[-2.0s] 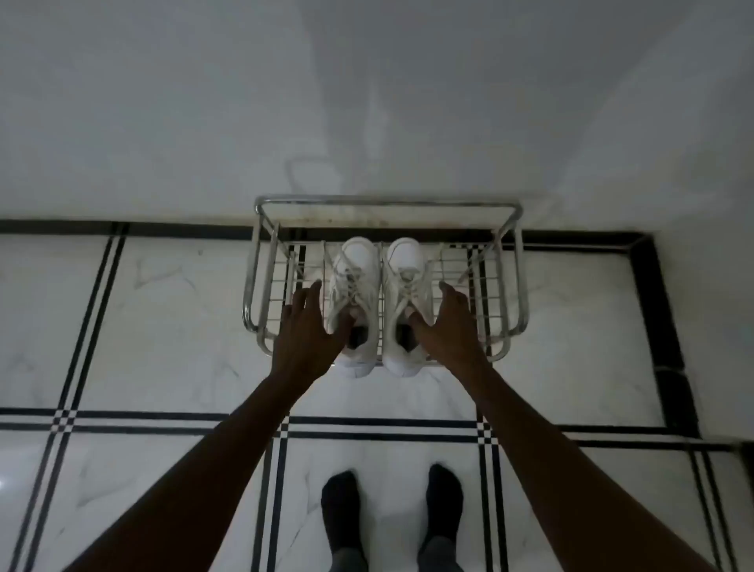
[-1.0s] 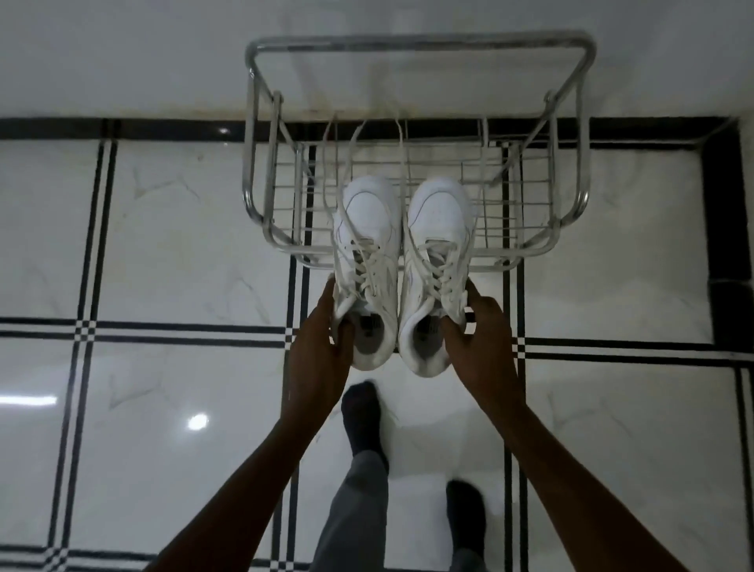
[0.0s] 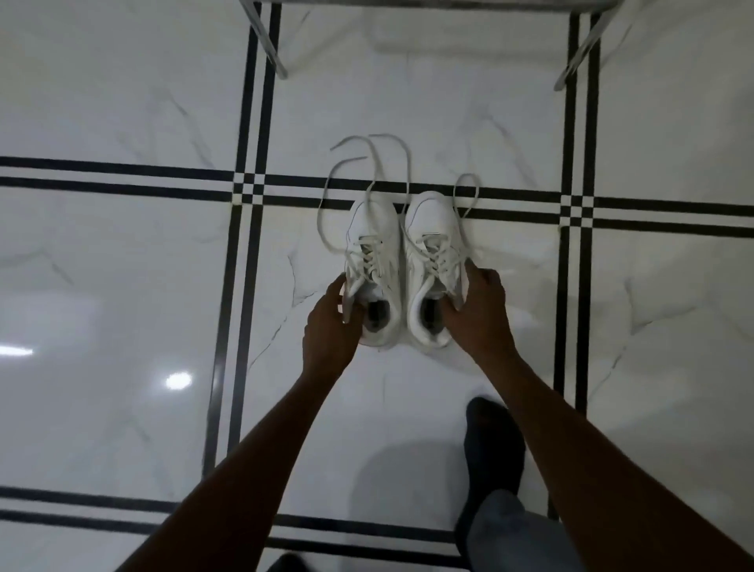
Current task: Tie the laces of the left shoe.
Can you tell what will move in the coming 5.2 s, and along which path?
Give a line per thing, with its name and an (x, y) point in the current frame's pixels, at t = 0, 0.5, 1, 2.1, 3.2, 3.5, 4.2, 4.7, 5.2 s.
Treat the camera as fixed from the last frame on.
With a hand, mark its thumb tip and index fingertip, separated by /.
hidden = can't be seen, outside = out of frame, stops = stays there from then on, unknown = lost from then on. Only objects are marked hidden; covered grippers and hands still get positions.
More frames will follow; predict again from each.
white sneaker: (373, 270) (372, 279) (363, 289) (353, 326) (362, 304) (364, 301) (365, 293) (363, 301) (359, 305)
left hand: (363, 300)/(345, 272) (353, 277)/(356, 271) (350, 266)/(344, 257) (313, 229)/(338, 241) (270, 272)/(280, 290) (292, 289)/(280, 276) (321, 282)/(335, 275) (331, 294)/(338, 281) (307, 305)/(320, 300)
right hand: (444, 299)/(459, 269) (372, 276)/(376, 265) (388, 263)/(383, 250) (316, 292)/(318, 301) (423, 247)/(432, 259) (405, 266)/(429, 237) (398, 276)/(387, 273) (398, 291)/(381, 294) (388, 286)/(386, 298)

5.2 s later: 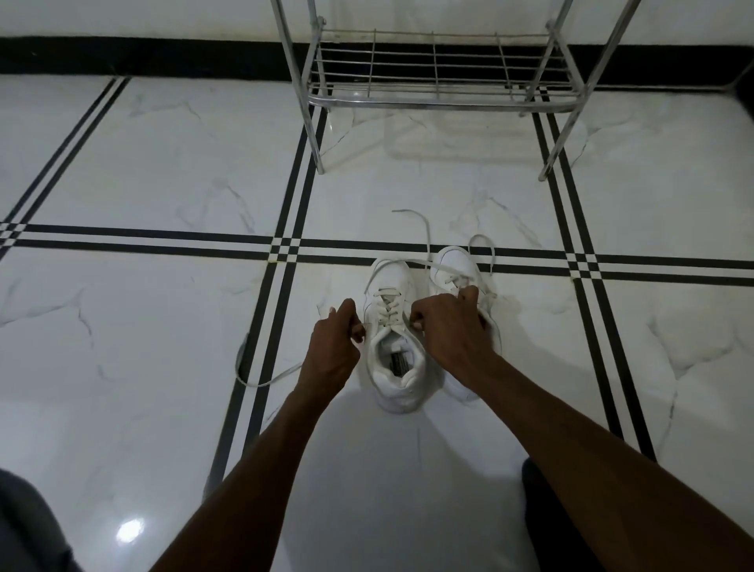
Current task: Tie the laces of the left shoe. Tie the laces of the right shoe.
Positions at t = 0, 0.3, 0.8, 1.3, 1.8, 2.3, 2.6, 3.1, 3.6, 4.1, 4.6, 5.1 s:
white sneaker: (394, 335) (394, 333) (395, 331) (396, 331) (396, 331) (397, 333) (398, 329) (396, 328) (391, 330) (392, 330) (383, 334) (361, 323)
left hand: (339, 338)/(354, 329) (352, 316)/(353, 328) (371, 268)/(381, 277) (380, 291)/(390, 275) (379, 291)/(359, 273) (381, 296)/(389, 289) (341, 316)/(352, 313) (331, 321)/(338, 321) (339, 322)/(343, 321) (349, 324)/(362, 323) (348, 320)/(353, 321) (332, 294)/(327, 289)
right hand: (423, 314)/(420, 328) (420, 310)/(426, 320) (405, 277)/(389, 263) (388, 290)/(386, 289) (395, 304)/(393, 297) (393, 293)/(399, 287) (439, 297)/(454, 300) (443, 298)/(446, 300) (435, 304)/(431, 284) (423, 311)/(423, 314) (408, 324)/(412, 320) (402, 313)/(395, 306)

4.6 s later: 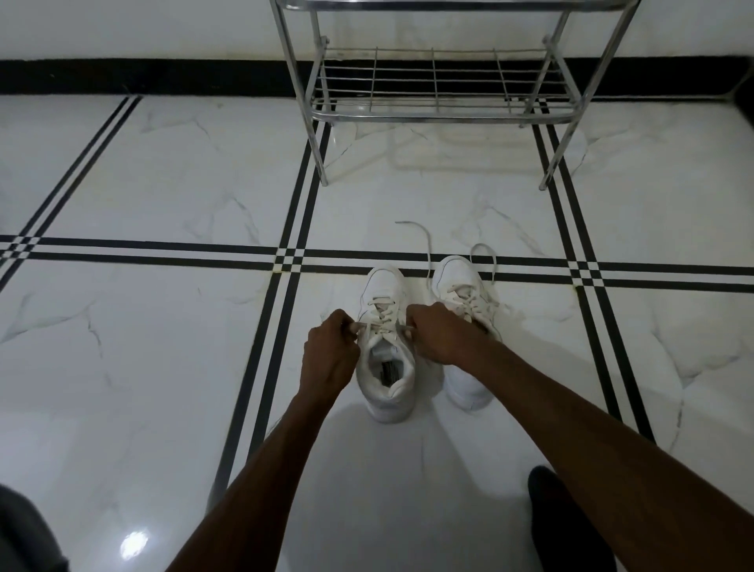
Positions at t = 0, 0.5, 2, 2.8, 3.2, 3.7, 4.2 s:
white sneaker: (385, 342) (363, 331) stops
left hand: (351, 328)/(356, 329) (335, 303)/(329, 298) (446, 310)/(445, 307) (458, 242)/(465, 264) (445, 278)/(461, 279) (396, 269)/(395, 290) (417, 302)/(415, 288)
right hand: (410, 332)/(414, 328) (404, 322)/(397, 314) (476, 308)/(479, 299) (443, 279)/(452, 299) (465, 276)/(464, 266) (510, 268)/(497, 275) (497, 308)/(515, 299)

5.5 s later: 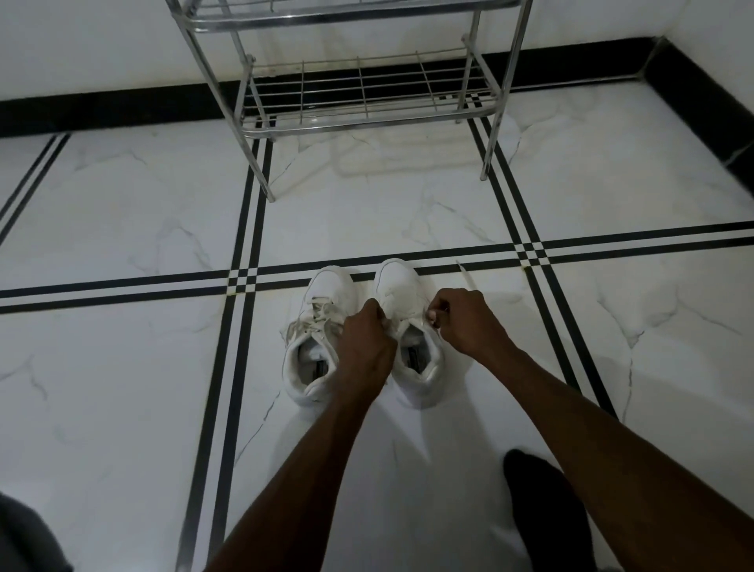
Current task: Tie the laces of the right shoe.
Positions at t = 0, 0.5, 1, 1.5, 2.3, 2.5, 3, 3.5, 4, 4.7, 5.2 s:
left hand: (382, 328)/(384, 328) (381, 321)/(377, 328) (381, 267)/(394, 284) (389, 284)/(401, 272) (393, 294)/(379, 275) (395, 296)/(379, 276) (401, 297)/(407, 287) (342, 338)/(356, 336) (345, 335)/(357, 331) (348, 346)/(368, 334) (320, 310)/(295, 298)
right hand: (435, 312)/(434, 318) (436, 316)/(442, 330) (432, 259)/(415, 266) (418, 274)/(408, 268) (407, 285)/(401, 282) (412, 305)/(408, 296) (409, 295)/(411, 286) (457, 321)/(462, 324) (450, 317)/(460, 319) (448, 324)/(439, 324) (407, 342)/(422, 313)

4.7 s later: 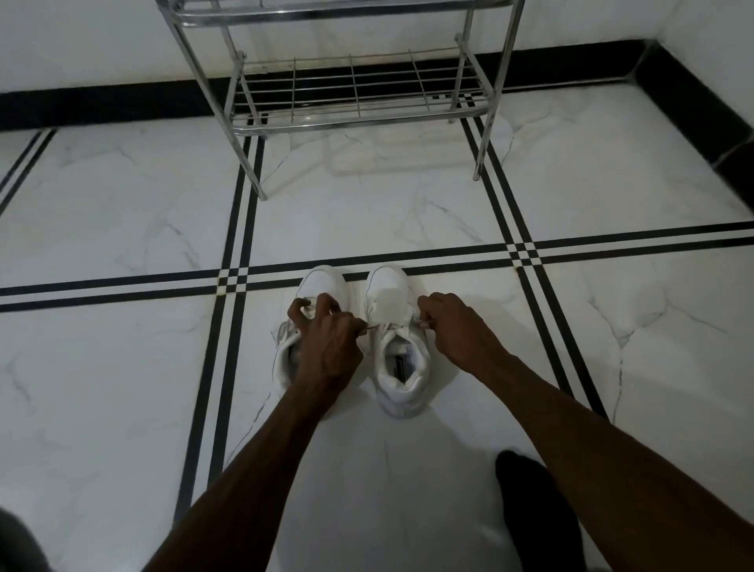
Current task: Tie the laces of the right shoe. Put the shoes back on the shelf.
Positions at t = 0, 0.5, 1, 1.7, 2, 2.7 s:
white sneaker: (310, 337) (314, 341) (328, 335) (350, 175) outside outside
white sneaker: (397, 339) (398, 339) (385, 331) (426, 175) outside outside
left hand: (338, 346)/(359, 335) (310, 310)/(285, 298) (324, 356)/(308, 319) (329, 195)/(314, 168) outside outside
right hand: (440, 325)/(431, 325) (398, 343)/(413, 313) (394, 341)/(397, 310) (436, 182)/(450, 158) outside outside

